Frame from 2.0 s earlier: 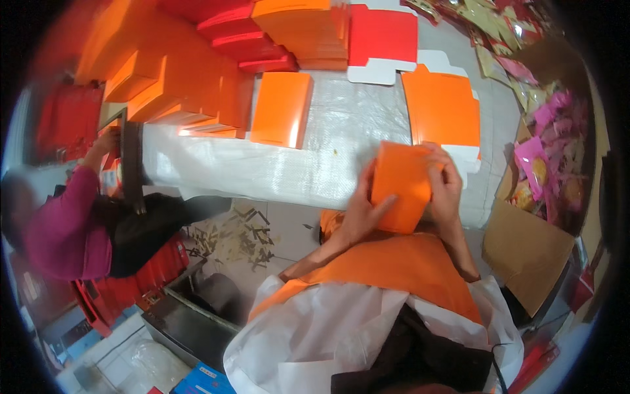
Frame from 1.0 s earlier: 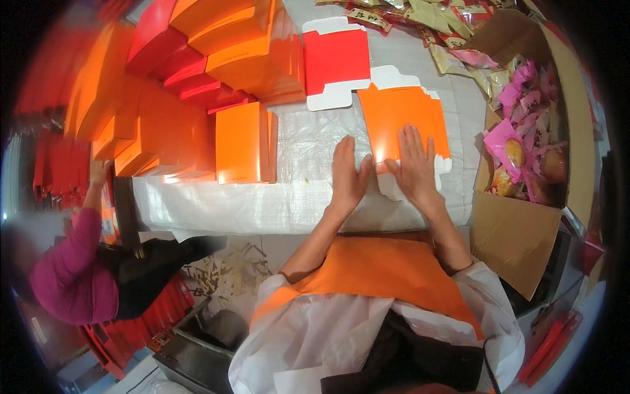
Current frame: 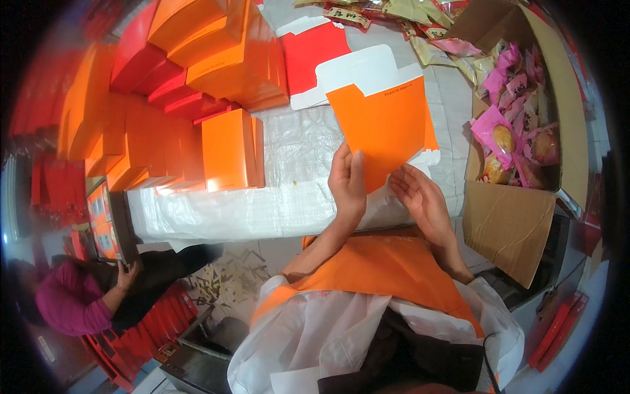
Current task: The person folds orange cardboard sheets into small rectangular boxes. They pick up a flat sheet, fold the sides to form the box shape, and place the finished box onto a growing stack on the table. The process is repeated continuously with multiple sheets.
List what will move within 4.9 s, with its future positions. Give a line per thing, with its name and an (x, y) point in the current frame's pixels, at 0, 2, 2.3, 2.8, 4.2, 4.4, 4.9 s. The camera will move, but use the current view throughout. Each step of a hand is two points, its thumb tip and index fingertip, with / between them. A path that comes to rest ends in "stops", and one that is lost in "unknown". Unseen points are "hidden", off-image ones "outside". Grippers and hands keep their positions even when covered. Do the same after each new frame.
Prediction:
orange cardboard box: (380, 128) (366, 219) (366, 216) (370, 224) (332, 152) (333, 151) (328, 151)
pink wrapped pastry: (495, 136) (495, 136) (495, 136) (495, 136) (411, 135) (403, 128) (396, 131)
pink wrapped pastry: hidden hidden hidden hidden (509, 171) (509, 171) (455, 151)
left hand: (358, 153)/(348, 136) (354, 189)/(342, 181) (353, 182)/(345, 174) (347, 193)/(342, 191) (289, 161)/(290, 155) (292, 160)/(292, 154) (287, 159)/(290, 150)
right hand: (422, 171)/(403, 166) (377, 183)/(373, 170) (379, 169)/(378, 164) (379, 180)/(370, 185) (411, 161)/(404, 169) (396, 159)/(392, 163) (419, 151)/(421, 157)

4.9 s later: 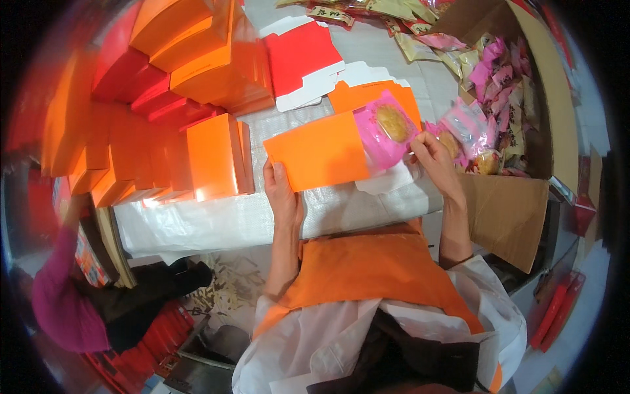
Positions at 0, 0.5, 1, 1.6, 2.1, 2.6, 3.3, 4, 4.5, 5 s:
orange cardboard box: (318, 152) (327, 150) (358, 151) (364, 217) (360, 221) (359, 220) (354, 191) (200, 154) stops
orange cardboard box: (358, 97) (358, 97) (358, 97) (358, 97) (358, 97) (358, 97) (358, 97) (375, 122) (377, 129) (357, 128)
pink wrapped pastry: (465, 122) (439, 101) stops
left hand: (277, 163)/(279, 153) (291, 161)/(288, 154) (331, 183)/(321, 165) (342, 189)/(342, 178) (337, 197)/(322, 186) (345, 186)/(341, 180) (338, 221)/(315, 196) (310, 174)/(293, 156) (366, 156)/(352, 139) (317, 144)/(328, 130)
right hand: (410, 146)/(412, 152) (390, 137)/(395, 117) (390, 148)/(392, 125) (377, 189)/(374, 175) (379, 184)/(381, 172) (377, 176)/(372, 171) (374, 161)/(373, 142) (383, 150)/(394, 122) (381, 183)/(384, 155) (411, 157)/(387, 149)

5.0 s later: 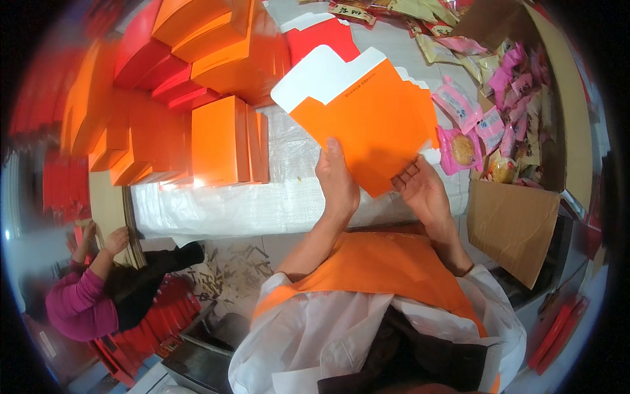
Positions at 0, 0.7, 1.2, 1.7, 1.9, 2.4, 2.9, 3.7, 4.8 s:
orange cardboard box: (366, 125) (346, 134) (376, 199) (381, 199) (374, 197) (376, 188) (377, 190) (322, 142) (356, 155)
left hand: (331, 139)/(344, 126) (338, 155)/(333, 146) (369, 206)/(344, 164) (362, 179)/(358, 159) (349, 170)/(343, 163) (358, 163)/(349, 153) (353, 160)/(354, 157) (287, 145)/(275, 134) (321, 159)/(310, 149)
right hand: (424, 159)/(401, 150) (378, 214)/(367, 217) (394, 159)/(387, 156) (398, 155)/(400, 168) (391, 152)/(388, 151) (387, 146)/(385, 136) (386, 145)/(382, 142) (440, 156)/(448, 130) (403, 151)/(398, 138)

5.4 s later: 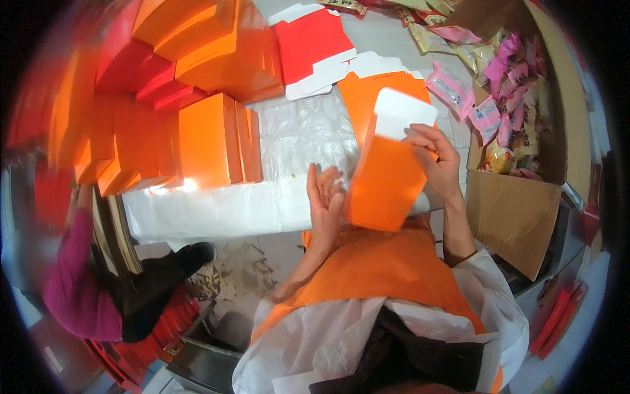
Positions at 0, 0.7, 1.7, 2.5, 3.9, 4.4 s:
orange cardboard box: (387, 179) (373, 210) (373, 212) (374, 213) (203, 142) (188, 138)
left hand: (343, 193)/(322, 164) (354, 177)/(341, 161) (351, 172)/(350, 167) (350, 178)/(351, 181) (173, 191)/(161, 182) (201, 178)/(167, 186)
right hand: (410, 151)/(408, 131) (395, 166)/(401, 163) (392, 160)/(387, 160) (394, 169)/(385, 168) (265, 136)/(256, 99) (237, 134)/(229, 97)

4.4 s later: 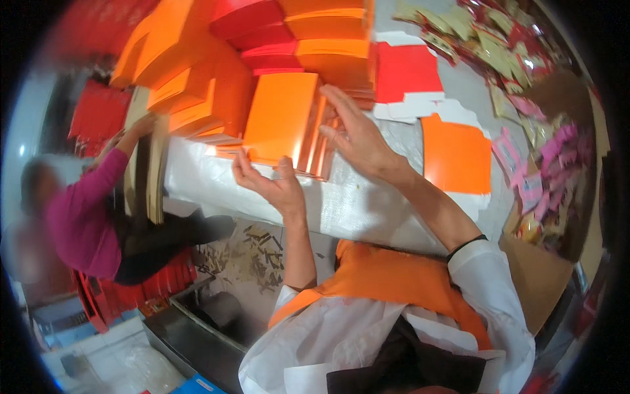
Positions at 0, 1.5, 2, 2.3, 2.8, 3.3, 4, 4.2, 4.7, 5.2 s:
orange cardboard box: (282, 118) (336, 144) (278, 136) (278, 123) stops
orange cardboard box: (457, 156) (457, 156) (457, 156) (457, 156) (449, 172) (438, 161) (433, 178) (425, 169) (432, 224) (428, 230)
left hand: (278, 161)/(240, 155) (364, 171)/(332, 161) (247, 160)/(241, 150) (223, 162)/(221, 156) (423, 186)/(409, 162) (412, 150)/(416, 142) (429, 182)/(421, 169) (410, 176)/(409, 169) (416, 230)/(398, 186) (409, 208)/(407, 195)
right hand: (329, 133)/(331, 96) (444, 182)/(460, 160) unknown

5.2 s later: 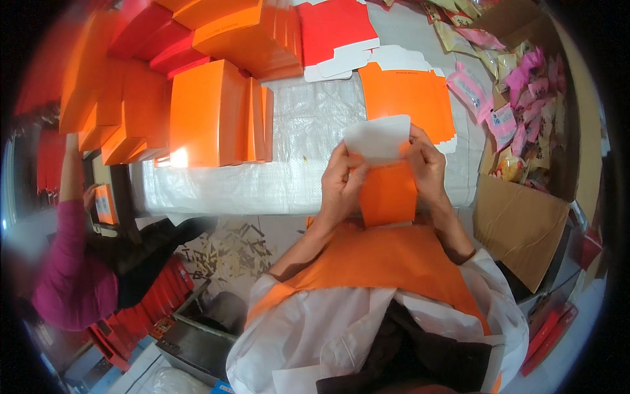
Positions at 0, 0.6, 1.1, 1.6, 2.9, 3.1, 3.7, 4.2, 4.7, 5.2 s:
orange cardboard box: (387, 189) (389, 183) (391, 184) (383, 172) (365, 128) (366, 133) (394, 198) stops
left hand: (364, 168)/(358, 154) (375, 161)/(367, 148) (372, 165)/(374, 156) (365, 155)/(352, 126) (346, 156)/(317, 136) (350, 167)/(326, 148) (360, 172)/(356, 149) (371, 164)/(378, 160) (376, 176)/(360, 162) (385, 170)/(372, 166)
right hand: (404, 148)/(403, 150) (399, 152)/(398, 139) (404, 150)/(398, 147) (437, 94)/(441, 79) (418, 95)/(409, 90) (420, 109)/(415, 92) (417, 139)/(415, 123) (414, 149)/(407, 141) (414, 161)/(416, 144) (414, 165)/(409, 153)

